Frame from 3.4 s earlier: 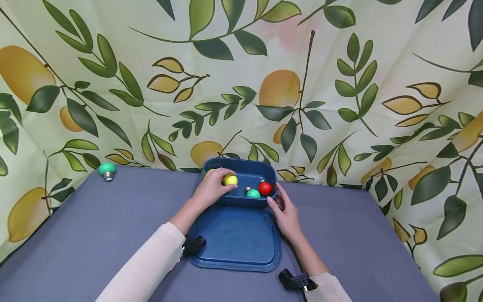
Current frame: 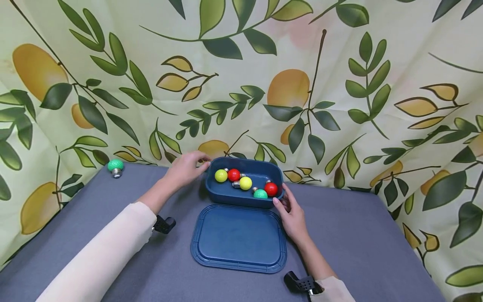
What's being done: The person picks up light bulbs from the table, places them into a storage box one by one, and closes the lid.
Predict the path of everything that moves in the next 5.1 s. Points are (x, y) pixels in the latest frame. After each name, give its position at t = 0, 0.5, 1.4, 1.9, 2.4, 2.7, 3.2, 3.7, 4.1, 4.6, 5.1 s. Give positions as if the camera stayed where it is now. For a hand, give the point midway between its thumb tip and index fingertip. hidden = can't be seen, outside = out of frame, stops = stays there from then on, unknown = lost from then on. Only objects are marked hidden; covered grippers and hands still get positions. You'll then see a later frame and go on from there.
green light bulb: (115, 168) (115, 168) (119, 166) (121, 167) (140, 169) (147, 171) (163, 177) (178, 180) (184, 172) (199, 161) (216, 164)
left hand: (211, 162) (156, 147) (114, 164) (116, 168) (137, 169) (146, 171) (163, 177) (180, 179) (185, 170) (200, 157) (220, 162)

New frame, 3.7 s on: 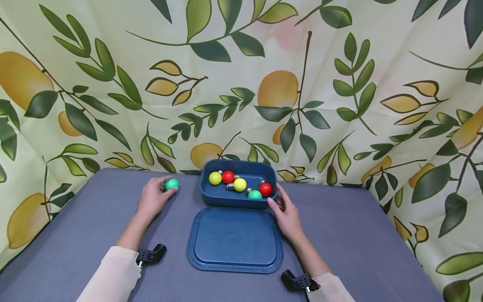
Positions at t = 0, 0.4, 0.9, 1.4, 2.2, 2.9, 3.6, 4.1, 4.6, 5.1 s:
green light bulb: (171, 185) (177, 176) (192, 164) (209, 167) (223, 180) (225, 186) stops
left hand: (174, 183) (178, 174) (193, 160) (213, 164) (227, 179) (229, 184) stops

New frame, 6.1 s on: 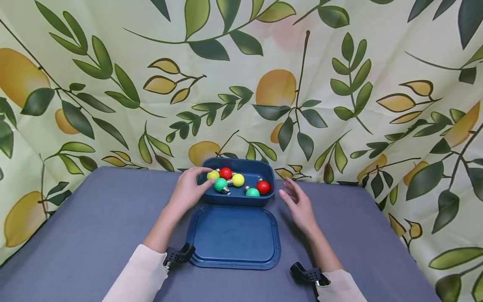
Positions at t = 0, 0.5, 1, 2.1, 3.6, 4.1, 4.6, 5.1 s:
blue box lid: (233, 237) (233, 237) (233, 237) (236, 237) (241, 198) (243, 177) (243, 162) (243, 165)
left hand: (213, 177) (194, 201) (194, 227) (199, 238) (181, 193) (182, 167) (188, 161) (206, 166)
right hand: (285, 186) (290, 210) (284, 229) (282, 240) (297, 197) (302, 173) (297, 171) (283, 170)

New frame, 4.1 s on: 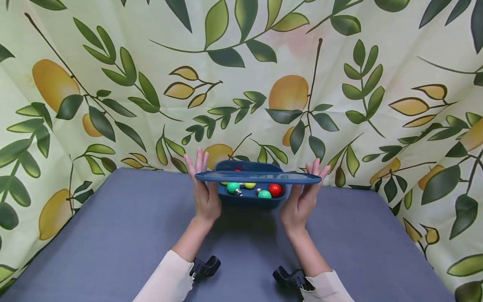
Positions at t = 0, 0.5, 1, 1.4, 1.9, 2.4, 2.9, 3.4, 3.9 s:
blue box lid: (257, 177) (256, 163) (256, 166) (252, 172) (250, 181) (250, 182) (249, 181) (250, 180) hidden
blue storage box: (251, 189) (251, 189) (251, 189) (251, 189) (251, 189) (251, 189) (251, 189) (243, 196) hidden
left hand: (200, 167) (205, 162) (222, 167) (226, 169) (225, 175) stops
right hand: (315, 174) (310, 172) (296, 171) (283, 176) (282, 183) stops

